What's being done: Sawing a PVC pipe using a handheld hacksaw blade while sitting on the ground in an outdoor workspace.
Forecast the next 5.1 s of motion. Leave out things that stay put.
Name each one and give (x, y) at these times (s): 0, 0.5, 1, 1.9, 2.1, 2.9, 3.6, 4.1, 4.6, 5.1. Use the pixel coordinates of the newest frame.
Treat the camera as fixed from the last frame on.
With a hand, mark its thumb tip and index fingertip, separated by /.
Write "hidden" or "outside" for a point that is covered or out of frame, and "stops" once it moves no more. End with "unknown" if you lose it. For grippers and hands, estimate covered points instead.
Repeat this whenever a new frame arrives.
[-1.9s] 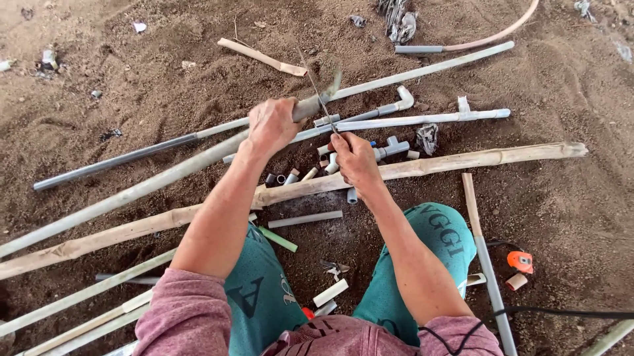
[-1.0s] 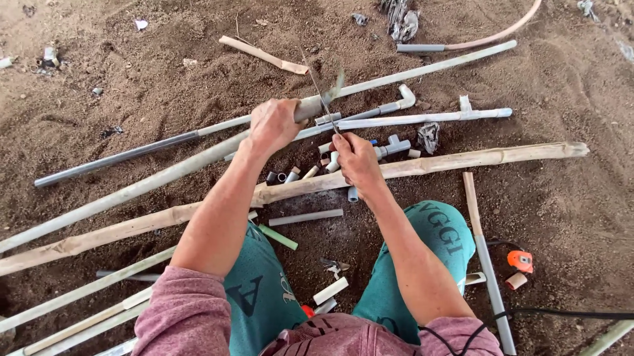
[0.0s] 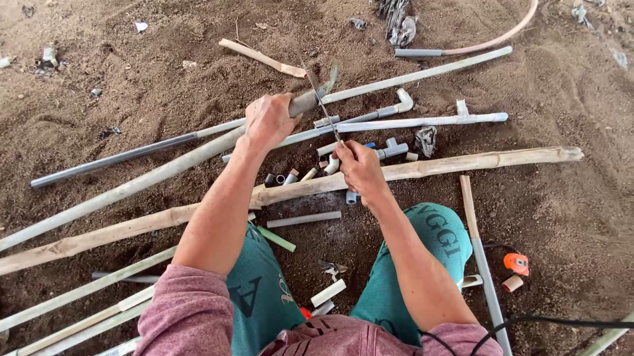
left hand: (299, 116)/(292, 108) (296, 115)/(291, 108) (301, 122)/(294, 116) (300, 124)/(293, 121) (297, 115)/(289, 110) (302, 117)/(293, 115) (305, 122)/(294, 115) (301, 119)/(290, 116) (300, 115)/(288, 114) (294, 110)/(285, 108)

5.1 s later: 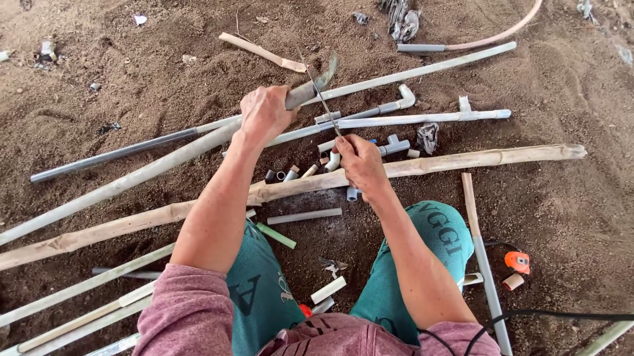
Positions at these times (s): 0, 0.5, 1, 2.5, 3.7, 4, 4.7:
left hand: (295, 107)/(286, 105) (295, 108)/(288, 106) (298, 111)/(291, 107) (302, 109)/(293, 113) (308, 123)/(300, 112) (304, 117)/(300, 104) (303, 121)/(300, 113)

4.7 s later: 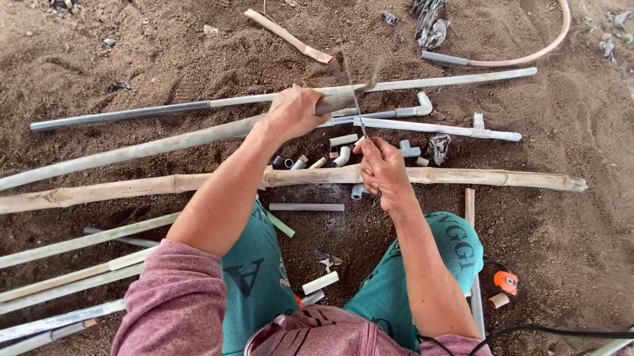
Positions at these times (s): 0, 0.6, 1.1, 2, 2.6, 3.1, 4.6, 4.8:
long dirty grey PVC pipe with a curled broken end: (183, 140) (191, 138) (195, 131) (205, 134) (204, 138) (198, 136) stops
thin hacksaw blade: (354, 93) (356, 75) (370, 73) (395, 82) (373, 89) (365, 94) (358, 95) (359, 84)
left hand: (321, 117)/(319, 108) (324, 107)/(324, 95) (342, 104)/(335, 89) (354, 114)/(343, 100) (355, 117)/(343, 108) (343, 112)/(331, 106) (331, 112)/(327, 105) (334, 115)/(330, 108)
right hand: (365, 141)/(356, 151) (368, 136)/(357, 145) (389, 133)/(371, 146) (403, 142)/(388, 153) (385, 145)/(372, 156) (375, 146)/(365, 158) (364, 142)/(354, 157) (366, 135)/(356, 149)

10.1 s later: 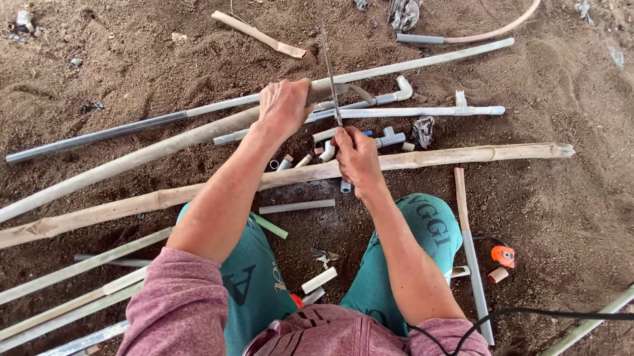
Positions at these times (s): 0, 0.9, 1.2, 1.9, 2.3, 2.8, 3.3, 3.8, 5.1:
long dirty grey PVC pipe with a curled broken end: (176, 143) (175, 140) (171, 140) (169, 132) (164, 136) (162, 134) (164, 129) (156, 143) (165, 148)
thin hacksaw blade: (330, 73) (332, 77) (332, 81) (326, 83) (324, 75) (325, 91) (327, 94) (341, 97) (329, 97)
left hand: (310, 104)/(303, 100) (308, 100)/(303, 95) (304, 96)/(301, 92) (297, 75)/(292, 74) (293, 92)/(287, 85) (287, 89)/(285, 83) (291, 87)/(286, 86) (302, 88)/(298, 88) (296, 103)/(292, 94)
right hand: (339, 129)/(333, 144) (341, 134)/(337, 151) (344, 134)/(337, 151) (331, 143)/(330, 153) (343, 130)/(332, 143) (337, 138)/(326, 150) (341, 143)/(328, 152) (355, 148)/(344, 159) (339, 145)/(331, 158)

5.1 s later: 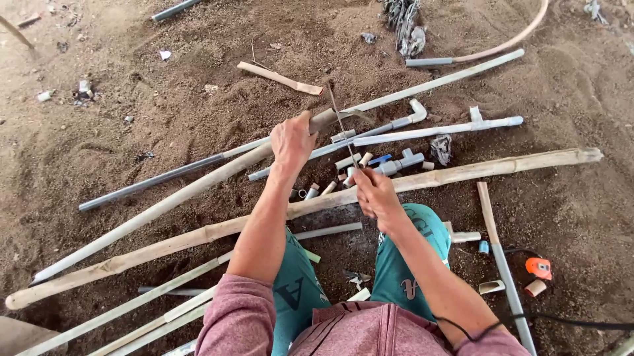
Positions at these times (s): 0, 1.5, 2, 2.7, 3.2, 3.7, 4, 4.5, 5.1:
thin hacksaw blade: (342, 127) (342, 133) (341, 131) (338, 130) (340, 133) (343, 131) (341, 122) (341, 142) (341, 131)
right hand: (356, 170)/(349, 183) (360, 182)/(353, 192) (360, 179)/(353, 189) (352, 180)/(344, 189) (359, 182)/(350, 191) (361, 180)/(353, 189) (358, 166)/(350, 176) (347, 187)/(341, 195) (365, 179)/(356, 187)

